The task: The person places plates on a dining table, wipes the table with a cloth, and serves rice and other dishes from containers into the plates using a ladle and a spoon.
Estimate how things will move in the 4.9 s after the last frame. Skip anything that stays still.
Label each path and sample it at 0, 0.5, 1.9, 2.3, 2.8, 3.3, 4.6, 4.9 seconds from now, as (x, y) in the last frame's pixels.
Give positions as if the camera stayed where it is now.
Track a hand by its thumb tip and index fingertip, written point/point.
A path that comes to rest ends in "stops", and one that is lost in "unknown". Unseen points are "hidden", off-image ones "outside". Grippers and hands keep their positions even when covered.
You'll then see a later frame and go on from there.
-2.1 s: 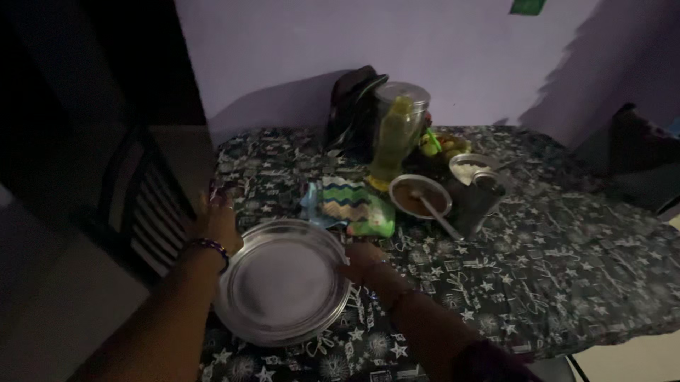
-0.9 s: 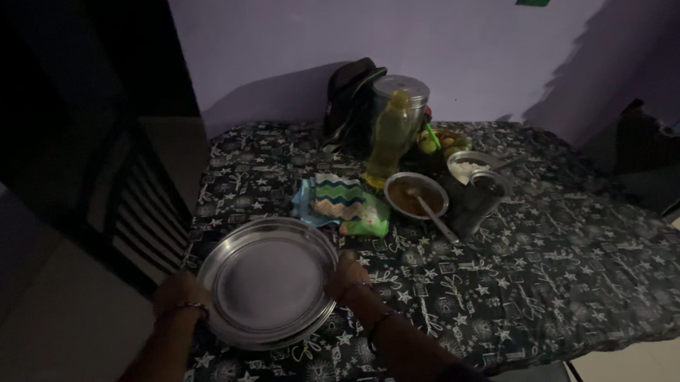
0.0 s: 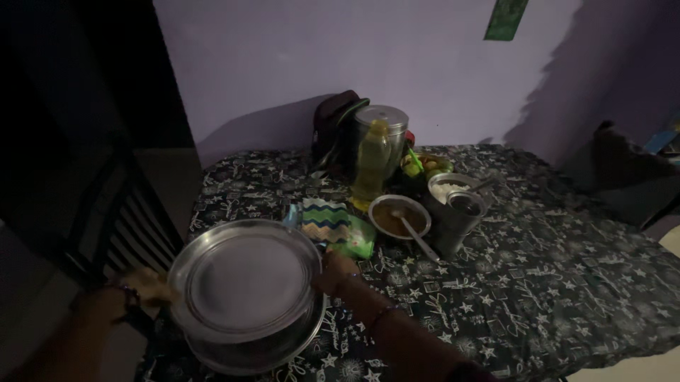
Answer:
shallow steel plate: (246, 279) (264, 250) (487, 171) (539, 167) (567, 184) (555, 208) (538, 202) (545, 195)
left hand: (147, 300)/(129, 303) (182, 253)/(168, 260) (418, 163)/(402, 158) (470, 165)/(465, 165) (520, 182)/(492, 163) (511, 211)/(490, 199) (518, 247)/(500, 220) (517, 241)/(498, 215)
right hand: (315, 285)/(323, 270) (339, 255)/(353, 238) (552, 191)/(553, 185) (600, 186)/(602, 187) (609, 205)/(609, 204) (589, 232)/(589, 229) (548, 236)/(562, 236) (554, 227)/(566, 219)

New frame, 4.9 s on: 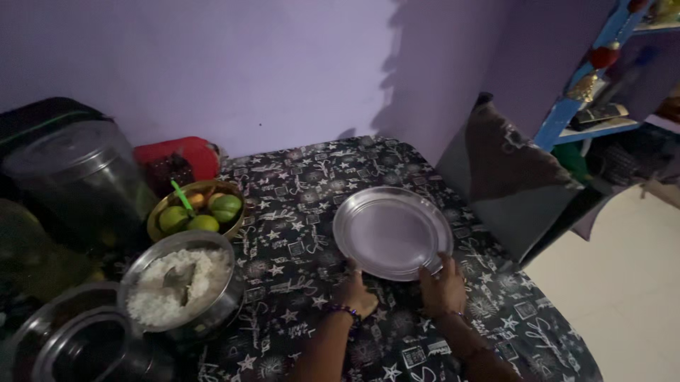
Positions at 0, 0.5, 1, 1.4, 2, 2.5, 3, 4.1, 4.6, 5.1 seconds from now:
left hand: (367, 298)/(350, 255) (367, 282)/(356, 245) (354, 279)/(353, 236) (334, 258)/(324, 210) (266, 256)/(240, 205) (198, 255)/(165, 196) (108, 248)/(74, 182) outside outside outside
right hand: (423, 271)/(444, 255) (415, 285)/(421, 258) (417, 284)/(427, 249) (406, 268)/(410, 227) (352, 277)/(357, 228) (281, 280)/(289, 228) (199, 277)/(209, 213) outside outside outside

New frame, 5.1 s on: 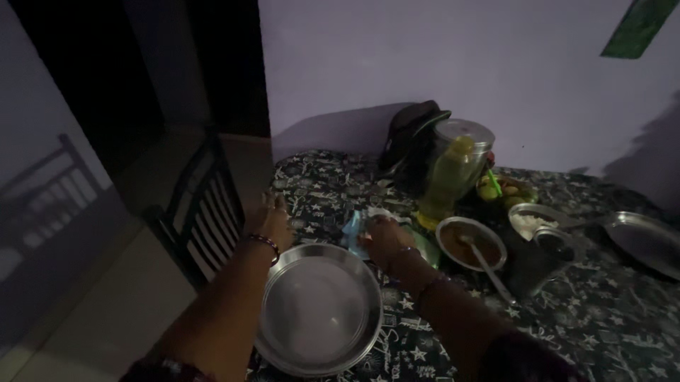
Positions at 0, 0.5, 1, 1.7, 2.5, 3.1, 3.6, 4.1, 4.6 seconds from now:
deep wide-rimmed steel plate: (317, 310) (317, 310) (313, 311) (303, 292) (407, 206) (662, 226) outside (668, 323) (648, 320)
left hand: (290, 228)/(277, 189) (274, 256)/(269, 230) (259, 270)/(260, 270) (248, 250)/(245, 250) (333, 145)/(326, 146) (556, 157)/(547, 147) (662, 227)/(640, 215) (600, 263)/(589, 247) (599, 279)/(589, 256)
right hand: (360, 239)/(366, 225) (361, 281)/(363, 273) (367, 285)/(370, 283) (374, 276)/(372, 272) (499, 206)/(500, 195) outside outside outside outside

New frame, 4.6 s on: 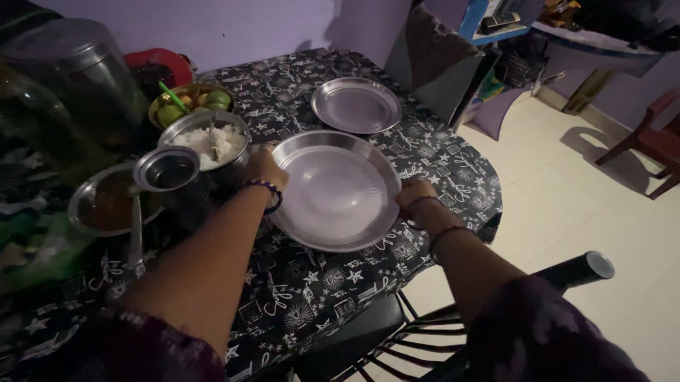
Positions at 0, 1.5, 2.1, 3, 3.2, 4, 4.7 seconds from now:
deep wide-rimmed steel plate: (330, 191) (298, 198) stops
left hand: (279, 172)/(272, 150) (264, 233)/(248, 203) (295, 199)/(280, 170) (116, 103)/(101, 58) (4, 96)/outside outside outside
right hand: (395, 199)/(396, 195) (348, 219)/(362, 215) (346, 187)/(361, 168) (188, 87)/(192, 51) (87, 87)/(78, 42) outside outside

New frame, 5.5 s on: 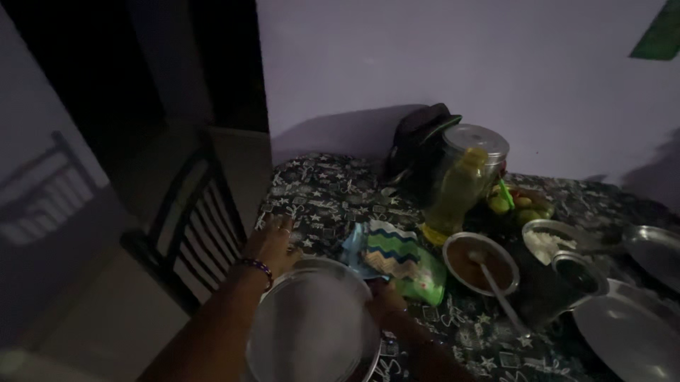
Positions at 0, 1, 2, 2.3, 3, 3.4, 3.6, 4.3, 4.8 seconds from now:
round steel plate: (313, 325) (300, 200) (348, 185) (318, 173) (314, 199) (287, 234) (289, 249) (297, 241) (290, 248)
zigzag striped cloth: (391, 250) (405, 254) (313, 218) (422, 295) (456, 309) stops
left hand: (297, 252)/(284, 219) (267, 166)/(261, 174) (319, 127)/(304, 157) (308, 114)/(291, 140) (269, 152)/(264, 167) (250, 191)/(232, 170) (250, 194)/(229, 172) (246, 196)/(221, 172) (245, 190)/(218, 165)
right hand: (370, 304)/(377, 292) (407, 293)/(419, 281) (304, 250)/(293, 244) (413, 305)/(394, 284) (357, 246)/(367, 230) (338, 266)/(347, 258) (332, 274)/(344, 265) (322, 269)/(350, 262) (319, 292)/(327, 275)

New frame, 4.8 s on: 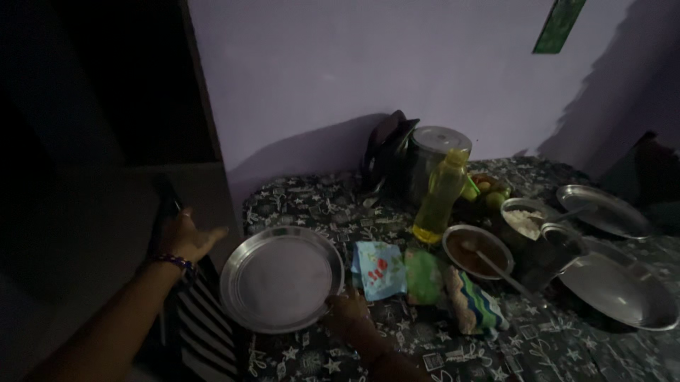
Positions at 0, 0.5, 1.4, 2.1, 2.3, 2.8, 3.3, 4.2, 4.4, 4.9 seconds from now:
round steel plate: (283, 279) (310, 275) stops
black slatted-back chair: (189, 297) (189, 297) (189, 297) (96, 287) (93, 283) (41, 291) outside hidden hidden hidden
left hand: (228, 230)/(185, 208) (223, 230)/(182, 210) (181, 224)/(158, 192) (190, 245)/(173, 235) (192, 242)/(177, 241) (160, 243)/(145, 235) (137, 245)/(119, 225) (286, 215)/(283, 182) (345, 229)/(344, 199) (375, 245)/(378, 220)
right hand: (325, 318)/(327, 297) (348, 319)/(357, 306) (236, 274)/(258, 221) (135, 302)/(171, 277) (134, 308)/(169, 282) (84, 319)/(122, 293) (69, 319)/(106, 295) (354, 247)/(365, 235) (401, 275)/(403, 258) (401, 302)/(389, 275)

